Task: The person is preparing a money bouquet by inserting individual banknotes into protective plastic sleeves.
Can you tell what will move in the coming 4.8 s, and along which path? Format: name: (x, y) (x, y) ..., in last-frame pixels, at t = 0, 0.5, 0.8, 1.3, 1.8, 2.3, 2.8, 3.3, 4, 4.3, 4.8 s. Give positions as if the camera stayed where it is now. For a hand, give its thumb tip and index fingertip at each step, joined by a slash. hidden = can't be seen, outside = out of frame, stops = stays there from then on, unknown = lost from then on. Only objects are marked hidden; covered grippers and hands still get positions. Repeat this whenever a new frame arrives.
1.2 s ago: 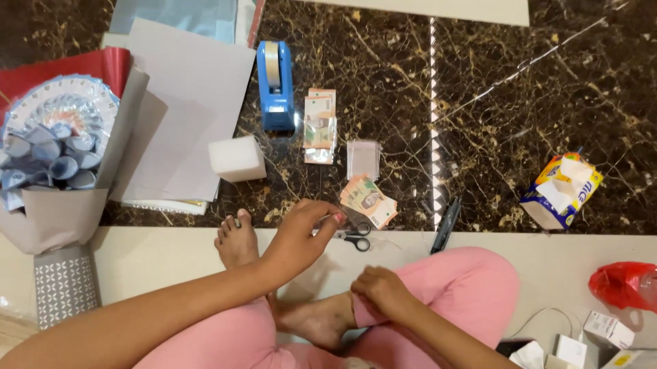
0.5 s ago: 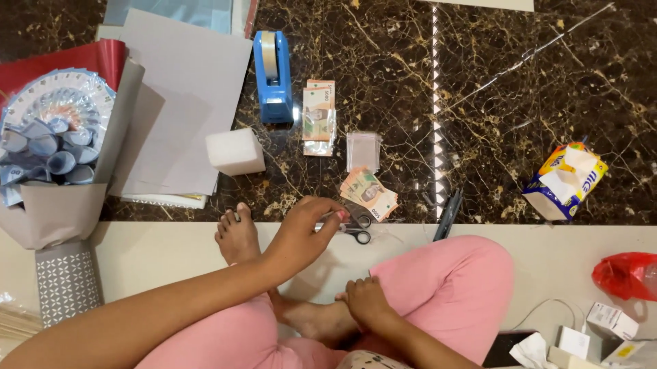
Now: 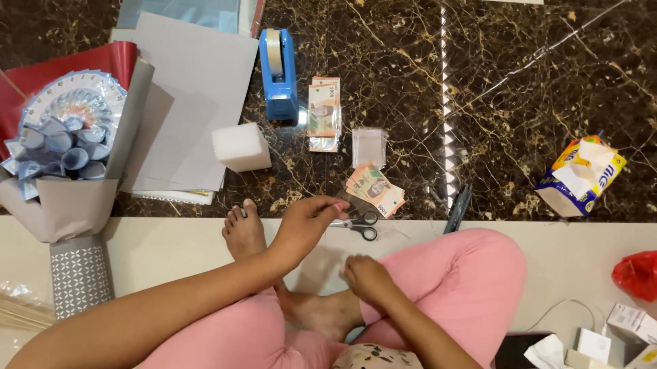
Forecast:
clear plastic sleeve: (355, 211) (344, 207) (343, 209) (356, 222) (368, 241) (371, 251) (371, 256) (370, 258) stops
left hand: (338, 206)/(349, 206) (326, 208)/(334, 200) (324, 205)/(331, 201) (333, 220)/(340, 212) (340, 234)/(348, 230) (343, 246)/(351, 245) (345, 249)/(352, 248) (340, 249)/(350, 250) (341, 253)/(352, 253) stops
right hand: (343, 270)/(351, 269) (356, 220)/(365, 195) (356, 216)/(360, 203) (380, 225)/(380, 212) (395, 240)/(392, 229) (403, 251)/(398, 246) (403, 256)/(398, 248) (400, 254)/(401, 251) (409, 250)/(401, 250) (404, 250)/(399, 246) (393, 256)/(390, 248)

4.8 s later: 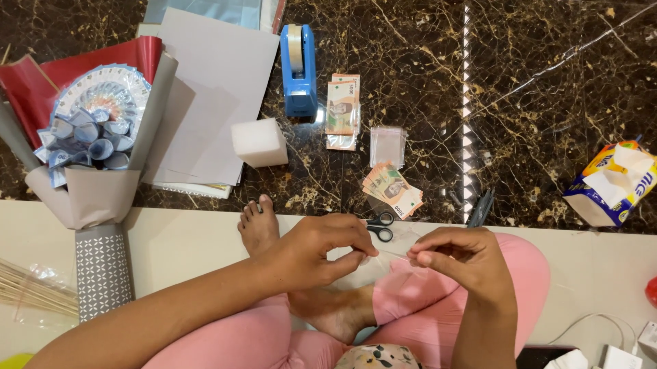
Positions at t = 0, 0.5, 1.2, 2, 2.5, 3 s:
clear plastic sleeve: (392, 261) (392, 265) (391, 265) (390, 267) (371, 235) (377, 231)
left hand: (366, 254)/(376, 256) (364, 255)/(375, 256) (362, 254)/(374, 256) (372, 254)/(368, 243) (360, 241)/(367, 235) (357, 237)/(361, 237)
right hand: (419, 258)/(415, 250) (418, 264)/(415, 252) (420, 260)/(418, 246) (414, 257)/(415, 248) (376, 244)/(375, 220) (391, 234)/(399, 214)

